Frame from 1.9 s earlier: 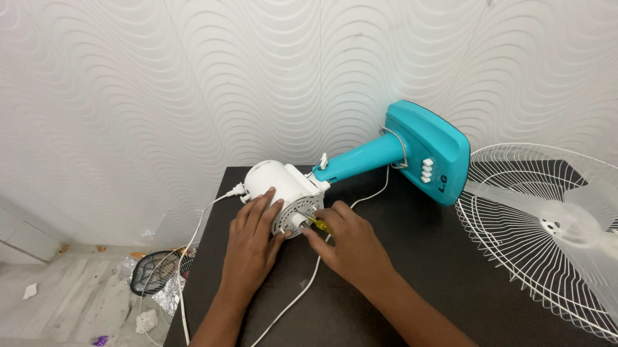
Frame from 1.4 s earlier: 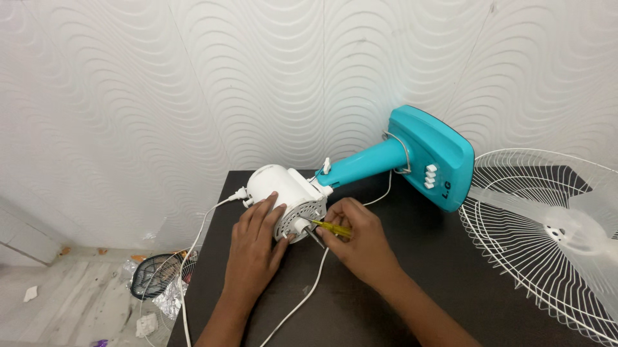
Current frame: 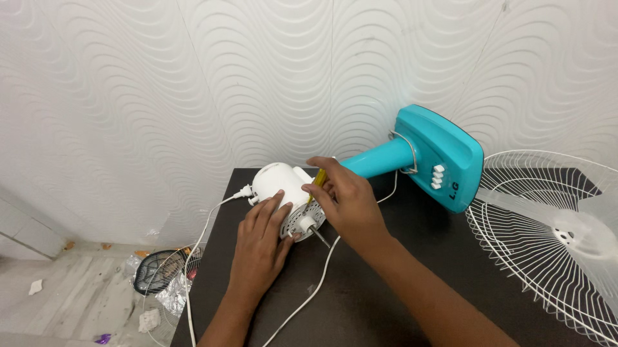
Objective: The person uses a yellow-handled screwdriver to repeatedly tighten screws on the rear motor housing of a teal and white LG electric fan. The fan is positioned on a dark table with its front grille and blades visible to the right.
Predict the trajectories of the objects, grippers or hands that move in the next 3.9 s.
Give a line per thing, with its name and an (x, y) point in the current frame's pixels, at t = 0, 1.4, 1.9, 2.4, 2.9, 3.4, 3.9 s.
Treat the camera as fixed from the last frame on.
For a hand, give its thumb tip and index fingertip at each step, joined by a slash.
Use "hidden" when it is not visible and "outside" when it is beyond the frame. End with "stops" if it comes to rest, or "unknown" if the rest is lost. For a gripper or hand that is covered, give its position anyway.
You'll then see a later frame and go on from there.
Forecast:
yellow-handled screwdriver: (316, 188) (339, 223) (329, 238) (321, 236) (333, 238) (334, 233) (326, 233)
right hand: (305, 189)/(311, 162) (346, 225)/(362, 235) (331, 244)/(327, 233) (326, 241)/(318, 232) (325, 242)/(322, 227) (328, 238)/(333, 226) (328, 232)/(325, 234)

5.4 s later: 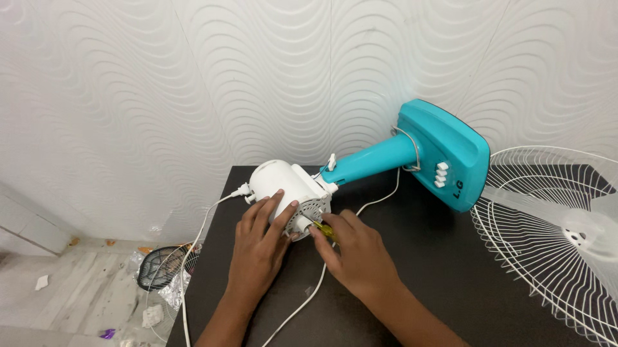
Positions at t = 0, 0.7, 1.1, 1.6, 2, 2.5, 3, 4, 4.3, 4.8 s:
yellow-handled screwdriver: (324, 229) (322, 229) (321, 227) (319, 226) (320, 226) (328, 226) (330, 217) (324, 224) stops
right hand: (316, 235)/(323, 220) (317, 235)/(314, 222) (313, 233)/(317, 227) (312, 230)/(317, 221) (314, 228)/(321, 227) (321, 225)/(316, 213) (328, 223)/(324, 206) (327, 235)/(323, 216) (327, 232)/(324, 219) (328, 239)/(322, 222)

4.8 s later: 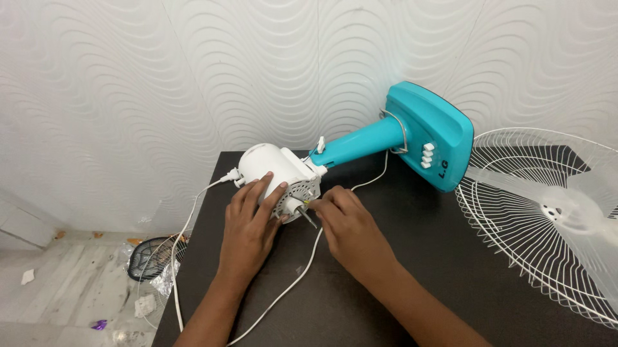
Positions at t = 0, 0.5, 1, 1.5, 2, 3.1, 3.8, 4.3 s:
left hand: (286, 219)/(284, 184) (287, 220)/(284, 183) (286, 220)/(284, 183) (285, 220)/(284, 184) (286, 219)/(284, 183) (286, 219)/(284, 185) (287, 220)/(282, 186) (291, 210)/(303, 230)
right hand: (319, 220)/(312, 203) (309, 218)/(312, 206) (312, 209)/(313, 204) (310, 215)/(307, 204) (305, 216)/(304, 207) (310, 215)/(306, 201) (308, 209)/(314, 213) (309, 225)/(310, 203)

